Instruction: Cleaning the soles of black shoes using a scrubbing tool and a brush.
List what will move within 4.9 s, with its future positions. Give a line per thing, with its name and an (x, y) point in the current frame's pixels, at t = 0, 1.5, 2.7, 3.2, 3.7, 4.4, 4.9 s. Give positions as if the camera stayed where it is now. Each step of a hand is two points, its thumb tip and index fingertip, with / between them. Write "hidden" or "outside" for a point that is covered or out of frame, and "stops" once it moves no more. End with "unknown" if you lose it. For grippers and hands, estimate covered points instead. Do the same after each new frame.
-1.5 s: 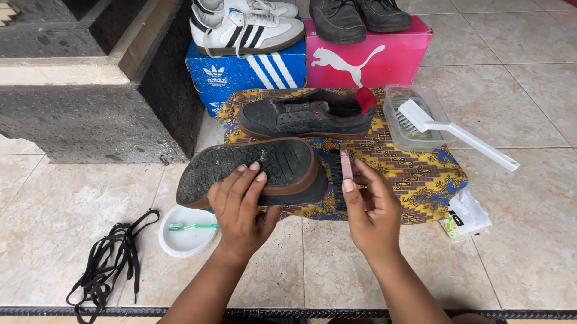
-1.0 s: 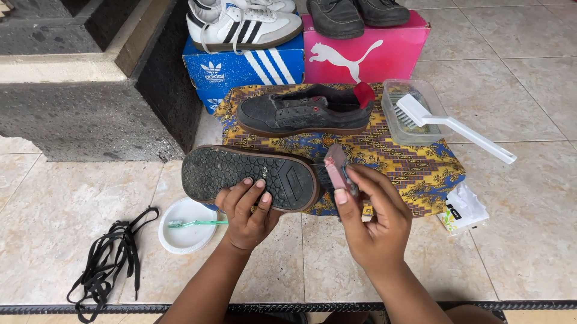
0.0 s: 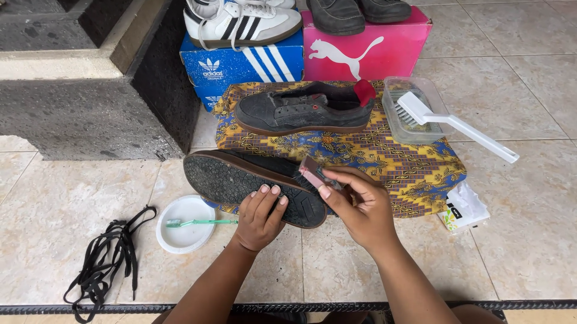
black sneaker with brown rubber sole edge: (255, 185) (270, 180) (299, 183) (310, 182) (299, 193) (296, 200) (295, 197)
small pink scrub brush with black bristles: (317, 178) (334, 174) (330, 164) (336, 165) (325, 172) (336, 172) (338, 169)
left hand: (284, 206)/(287, 199) (300, 214)/(308, 208) (306, 224)/(325, 219) (303, 230)/(304, 200) (282, 182)/(262, 167) (258, 182)/(258, 180) (254, 186)/(258, 186)
right hand: (321, 189)/(325, 171) (339, 175)/(339, 165) (331, 174)/(334, 157) (339, 172)/(343, 157) (323, 180)/(331, 164) (333, 183)/(341, 165) (336, 179)/(344, 161)

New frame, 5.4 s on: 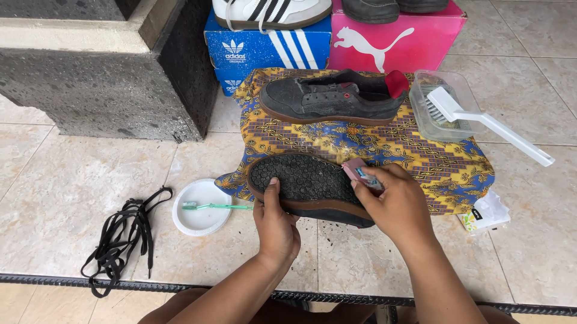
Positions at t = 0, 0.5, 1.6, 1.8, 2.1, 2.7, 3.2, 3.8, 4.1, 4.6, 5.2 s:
black sneaker with brown rubber sole edge: (317, 188) (321, 190) (329, 201) (333, 200) (327, 199) (331, 201) (325, 199) (336, 207) (335, 201) (336, 204) (309, 177)
small pink scrub brush with black bristles: (362, 176) (364, 175) (364, 185) (373, 181) (372, 186) (365, 185) (366, 182) (309, 192) (330, 183) (321, 193) (398, 160)
left hand: (275, 175)/(276, 177) (272, 184)/(277, 181) (274, 187)/(291, 183) (279, 193)/(294, 181) (271, 191)/(286, 179) (275, 197)/(290, 184) (267, 194)/(281, 182) (280, 205)/(291, 188) (279, 201)/(285, 182) (272, 204)/(294, 182) (236, 186)/(255, 163)
right hand: (359, 185)/(365, 170) (360, 185)/(365, 169) (358, 191)/(365, 181) (368, 188)/(374, 173) (365, 192)/(370, 176) (360, 190)/(363, 184) (360, 190)/(365, 177) (309, 206)/(314, 186) (329, 198)/(332, 176) (320, 211)/(326, 189) (391, 168)/(402, 153)

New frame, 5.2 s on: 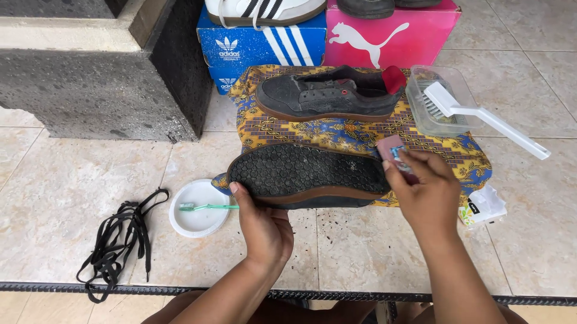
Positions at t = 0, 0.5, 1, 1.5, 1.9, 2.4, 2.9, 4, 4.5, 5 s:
black sneaker with brown rubber sole edge: (308, 176) (318, 187) (309, 180) (311, 184) (346, 200) (348, 203) (331, 174) (332, 153) (337, 150) (338, 149)
small pink scrub brush with black bristles: (397, 157) (344, 177) (360, 168) (335, 172) (300, 198) (301, 202) (348, 174) (375, 159) (304, 197) (362, 164)
left hand: (234, 187)/(253, 162) (253, 189)/(274, 165) (231, 177)/(255, 167) (245, 190)/(263, 164) (288, 202)/(306, 196) (283, 203)/(303, 191) (254, 177)/(271, 161) (257, 171)/(271, 174) (264, 171)/(291, 168) (257, 165)/(272, 173)
right hand: (391, 165)/(401, 150) (346, 194)/(347, 173) (360, 179)/(362, 165) (333, 187)/(339, 168) (300, 216)/(304, 198) (305, 222)/(305, 198) (339, 188)/(355, 168) (365, 168)/(379, 155) (303, 214)/(308, 194) (356, 177)/(367, 162)

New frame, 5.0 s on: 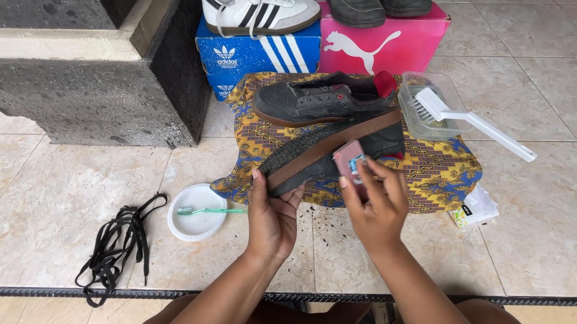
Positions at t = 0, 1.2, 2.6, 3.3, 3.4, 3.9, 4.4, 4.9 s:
black sneaker with brown rubber sole edge: (331, 152) (332, 159) (334, 163) (336, 158) (334, 159) (335, 159) (338, 161) (346, 158)
small pink scrub brush with black bristles: (353, 167) (361, 157) (364, 157) (296, 196) (325, 170) (300, 194) (327, 183) (372, 161)
left hand: (253, 168)/(267, 176) (270, 176)/(263, 185) (275, 178)/(275, 184) (273, 180)/(270, 188) (271, 180)/(272, 190) (273, 180)/(270, 188) (278, 182)/(274, 185) (292, 191)/(282, 158)
right hand: (348, 179)/(359, 165) (356, 169)/(365, 154) (358, 169)/(370, 156) (302, 213)/(300, 195) (327, 189)/(333, 169) (300, 211)/(302, 191) (321, 201)/(332, 182) (365, 176)/(379, 162)

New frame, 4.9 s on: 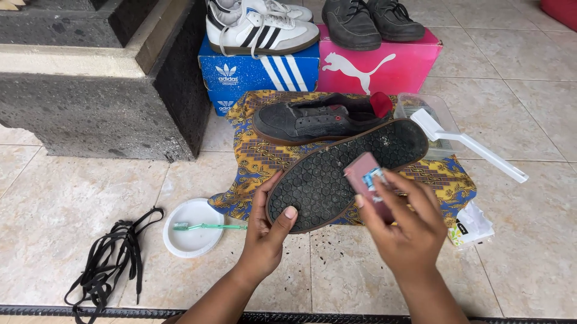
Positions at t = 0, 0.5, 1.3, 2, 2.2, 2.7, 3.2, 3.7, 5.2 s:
black sneaker with brown rubber sole edge: (344, 176) (344, 186) (343, 186) (332, 166) (339, 166) (336, 169) (334, 171) (316, 196) (314, 205)
small pink scrub brush with black bristles: (370, 181) (399, 164) (386, 163) (342, 182) (368, 171) (413, 157) (394, 159) (347, 186) (325, 191)
left hand: (291, 209)/(281, 175) (297, 219)/(288, 179) (298, 218)/(289, 180) (265, 189)/(273, 174) (267, 190)/(273, 191) (268, 189)/(284, 189) (266, 186)/(284, 193) (252, 182)/(259, 192) (260, 189)/(266, 188)
right hand: (363, 195)/(377, 182) (394, 172)/(407, 161) (378, 170)/(389, 160) (339, 194)/(345, 181) (360, 181)/(372, 172) (405, 162)/(418, 153) (389, 167)/(400, 157) (343, 195)/(350, 184) (329, 200)/(330, 189)

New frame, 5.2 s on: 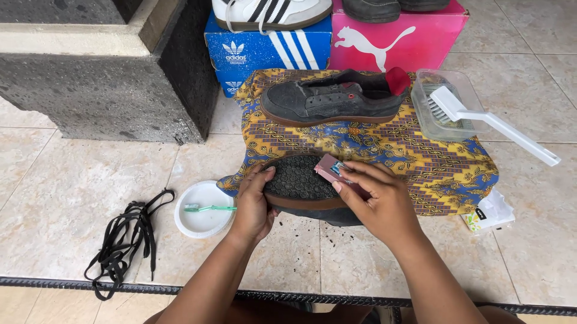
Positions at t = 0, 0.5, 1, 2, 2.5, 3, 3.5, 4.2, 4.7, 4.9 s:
black sneaker with brown rubber sole edge: (325, 188) (325, 181) (327, 184) (329, 188) (330, 193) (322, 187) (323, 197) (337, 225) (338, 181) (336, 174)
small pink scrub brush with black bristles: (336, 174) (376, 159) (371, 160) (364, 160) (353, 163) (369, 159) (358, 163) (396, 168) (388, 157) (409, 146)
left hand: (269, 171)/(275, 171) (260, 165)/(268, 164) (265, 172)/(272, 161) (269, 178)/(277, 158) (269, 181)/(279, 161) (251, 175)/(263, 153) (274, 198)/(283, 168) (297, 281)/(307, 246) (308, 241)/(320, 203) (294, 229)/(306, 187)
right hand: (340, 183)/(342, 172) (375, 166)/(380, 155) (368, 168)/(375, 159) (362, 169)/(367, 159) (357, 172)/(357, 163) (369, 167)/(372, 158) (360, 175)/(362, 164) (404, 177)/(405, 165) (387, 169)/(395, 158) (410, 153)/(417, 144)

